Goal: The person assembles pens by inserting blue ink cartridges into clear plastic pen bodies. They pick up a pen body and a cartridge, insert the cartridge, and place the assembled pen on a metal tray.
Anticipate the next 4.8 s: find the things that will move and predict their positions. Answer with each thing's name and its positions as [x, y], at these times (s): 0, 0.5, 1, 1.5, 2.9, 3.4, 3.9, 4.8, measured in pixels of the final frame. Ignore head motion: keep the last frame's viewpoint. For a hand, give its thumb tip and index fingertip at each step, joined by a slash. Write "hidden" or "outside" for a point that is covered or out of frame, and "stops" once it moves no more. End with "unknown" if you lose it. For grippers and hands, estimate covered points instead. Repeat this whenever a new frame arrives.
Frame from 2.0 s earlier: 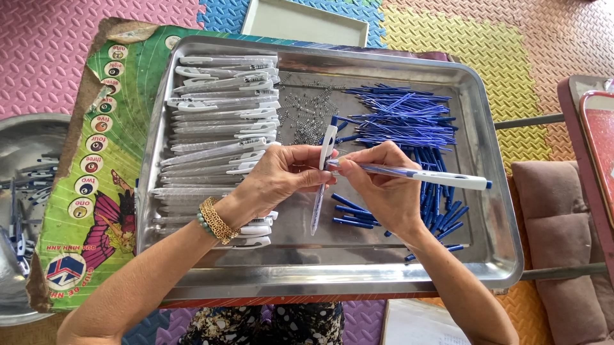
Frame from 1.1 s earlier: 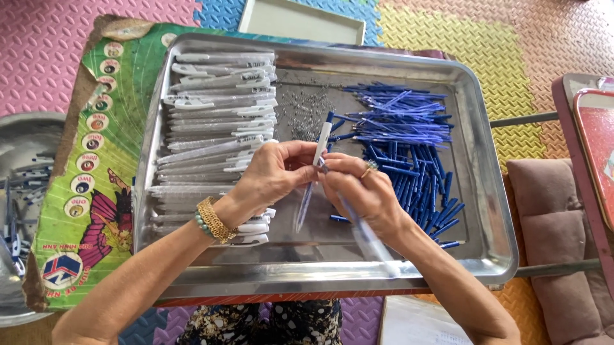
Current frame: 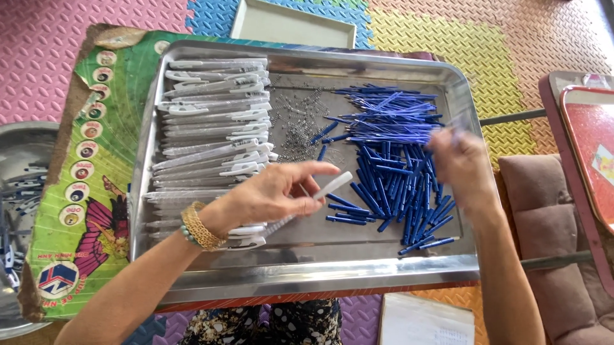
white and clear pen with blue button: [457, 134] [388, 126] [415, 110] [412, 117] [417, 118] [409, 121] [407, 122] [398, 128]
clear pen body with white clip: [309, 203] [297, 113] [219, 62] [339, 130] [191, 77] [209, 74] stops
clear pen body with white clip: hidden hidden hidden hidden hidden hidden [129, 272] [122, 234]
left hand: [316, 208]/[340, 167] [343, 144]/[353, 140] [278, 112]/[264, 105] [336, 137]/[345, 127] [186, 88]/[192, 73] [150, 186]/[141, 154] [123, 247]/[110, 207] [151, 300]/[122, 235]
right hand: [434, 132]/[433, 153] [369, 126]/[345, 133] [385, 123]/[376, 125] [382, 121]/[373, 123] [407, 116]/[409, 108] [397, 124]/[401, 109] [395, 124]/[398, 104] [387, 130]/[387, 110]

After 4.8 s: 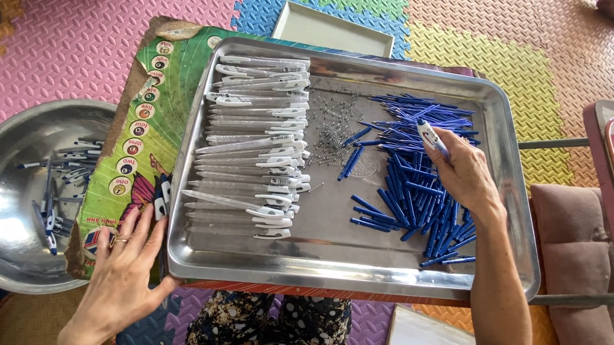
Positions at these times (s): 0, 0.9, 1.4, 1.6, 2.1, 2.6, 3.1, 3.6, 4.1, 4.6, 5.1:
white and clear pen with blue button: [438, 146] [441, 144] [510, 155] [468, 173] [427, 186] [425, 188] [421, 191] [447, 152] [468, 110] [452, 167] [480, 112]
clear pen body with white clip: [161, 216] [117, 216] [129, 167] [269, 178] [341, 191] [344, 190] [342, 192] [346, 200] [349, 221] [337, 212] [326, 149]
clear pen body with white clip: [167, 206] [138, 190] [175, 175] stops
thin blue ink cartridge: hidden hidden hidden hidden hidden hidden hidden hidden hidden [392, 152] [385, 142]
left hand: [177, 282]/[161, 217] [127, 201]/[118, 183] [128, 169]/[129, 142] [274, 167]/[276, 141] [342, 190]/[356, 169] [345, 191]/[360, 170] [347, 192]/[352, 170] [351, 198]/[364, 180] [354, 224]/[371, 198] [343, 210]/[359, 192] [314, 157]/[320, 153]
right hand: [428, 146]/[428, 126] [427, 145]/[423, 130] [479, 140]/[436, 151] [412, 154]/[402, 176] [366, 180]/[372, 174] [363, 182]/[370, 177] [355, 179]/[368, 182] [409, 145]/[390, 146] [440, 127]/[432, 143] [432, 176]/[435, 174] [452, 113]/[434, 121]

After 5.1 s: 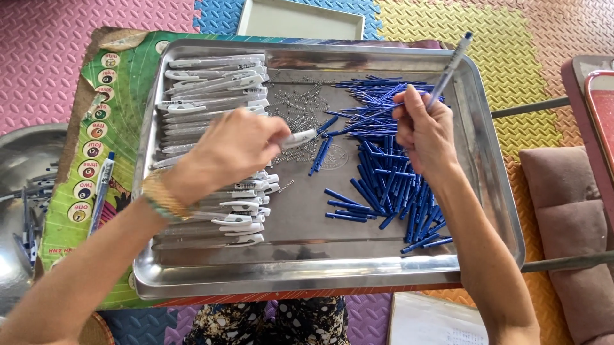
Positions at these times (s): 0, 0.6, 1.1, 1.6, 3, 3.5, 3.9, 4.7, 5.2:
white and clear pen with blue button: [441, 84] [441, 89] [441, 79] [445, 80] [415, 138] [400, 149] [397, 153] [395, 163] [385, 190]
clear pen body with white clip: [281, 145] [266, 68] [187, 79] [203, 79] stops
clear pen body with white clip: [100, 199] [100, 199] [100, 199] [100, 199] [287, 164] [299, 173] stops
left hand: [279, 153]/[285, 148] [268, 61]/[271, 68] [205, 81]/[180, 61] [167, 76]/[168, 58] [303, 164]/[316, 143] [311, 177]/[323, 151] [317, 176]/[323, 155] stops
right hand: [413, 88]/[397, 99] [404, 100]/[397, 104] [417, 94]/[429, 97] [423, 93]/[433, 97] [347, 151]/[362, 142] [333, 156]/[342, 150] [327, 159]/[335, 156] [323, 159]/[331, 161] [320, 169]/[330, 176]

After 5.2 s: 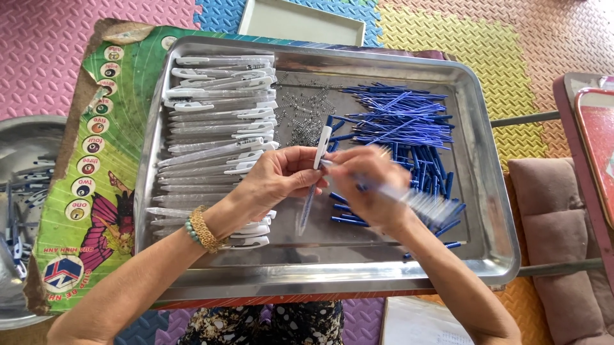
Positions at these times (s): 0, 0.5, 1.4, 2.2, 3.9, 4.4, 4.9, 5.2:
white and clear pen with blue button: [393, 192] [380, 127] [408, 124] [410, 125] [439, 105] [449, 123] [468, 152] [468, 150]
clear pen body with white clip: [315, 175] [317, 205] [329, 163] [255, 81] [231, 72] [231, 72] [231, 72] hidden
left hand: [323, 174]/[328, 158] [327, 202]/[341, 183] [328, 155]/[339, 155] [267, 107]/[256, 102] [75, 96]/[75, 68] unknown
right hand: [329, 170]/[339, 176] [348, 148]/[341, 159] [382, 135]/[355, 140] [393, 129]/[389, 133] [430, 110]/[436, 95] [439, 126]/[441, 111] [455, 148]/[450, 135] [456, 148]/[452, 134]

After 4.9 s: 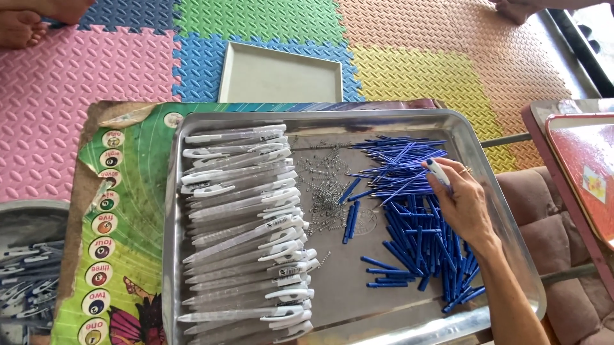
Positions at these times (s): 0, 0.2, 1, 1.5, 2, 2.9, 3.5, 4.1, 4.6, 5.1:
white and clear pen with blue button: [442, 179] [441, 177] [437, 173] [427, 168] [420, 175] [393, 180] [402, 179] [380, 203] [425, 202] [412, 224]
bunch of white and blue pens: hidden hidden hidden hidden hidden [118, 244] [133, 271] stops
clear pen body with white clip: hidden hidden hidden hidden hidden [100, 232] [75, 235] [318, 212] [318, 229] [319, 232]
left hand: [20, 247]/[13, 238] [44, 238]/[39, 232] [58, 222]/[57, 227] unknown
right hand: [430, 177]/[424, 164] [431, 176]/[425, 164] [430, 171]/[421, 166] [424, 170]/[413, 159] [419, 181]/[411, 163] [400, 184]/[387, 167] [395, 183]/[383, 173] [350, 211]/[325, 206] [372, 201]/[359, 217] [337, 228]/[346, 220]

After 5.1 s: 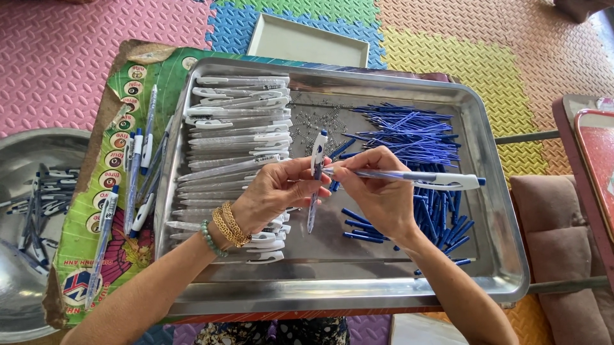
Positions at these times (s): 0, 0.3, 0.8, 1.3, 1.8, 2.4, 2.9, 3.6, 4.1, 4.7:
white and clear pen with blue button: [405, 176] [402, 180] [397, 185] [424, 167] [406, 177] [397, 180] [419, 206] [477, 134] [423, 133] [438, 137]
clear pen body with white clip: [316, 180] [316, 184] [313, 189] [305, 188] [312, 180] [314, 185] [312, 198] [308, 249] [331, 189] [285, 106]
thin blue ink cartridge: hidden hidden hidden hidden hidden hidden hidden [365, 179] [381, 162] hidden
left hand: [321, 184]/[329, 160] [322, 189]/[327, 161] [322, 192]/[325, 165] [314, 169]/[327, 172] [316, 178]/[328, 163] [322, 189]/[326, 165] [322, 193]/[327, 175] [325, 245]/[340, 205] [328, 192]/[345, 176] [300, 135]/[304, 132]
right hand: [331, 173]/[341, 167] [331, 177]/[339, 169] [329, 178]/[336, 174] [356, 163]/[364, 161] [338, 170]/[347, 166] [330, 177]/[338, 173] [354, 174]/[352, 180] [453, 142]/[442, 163] [398, 145]/[384, 153] [413, 136]/[402, 142]

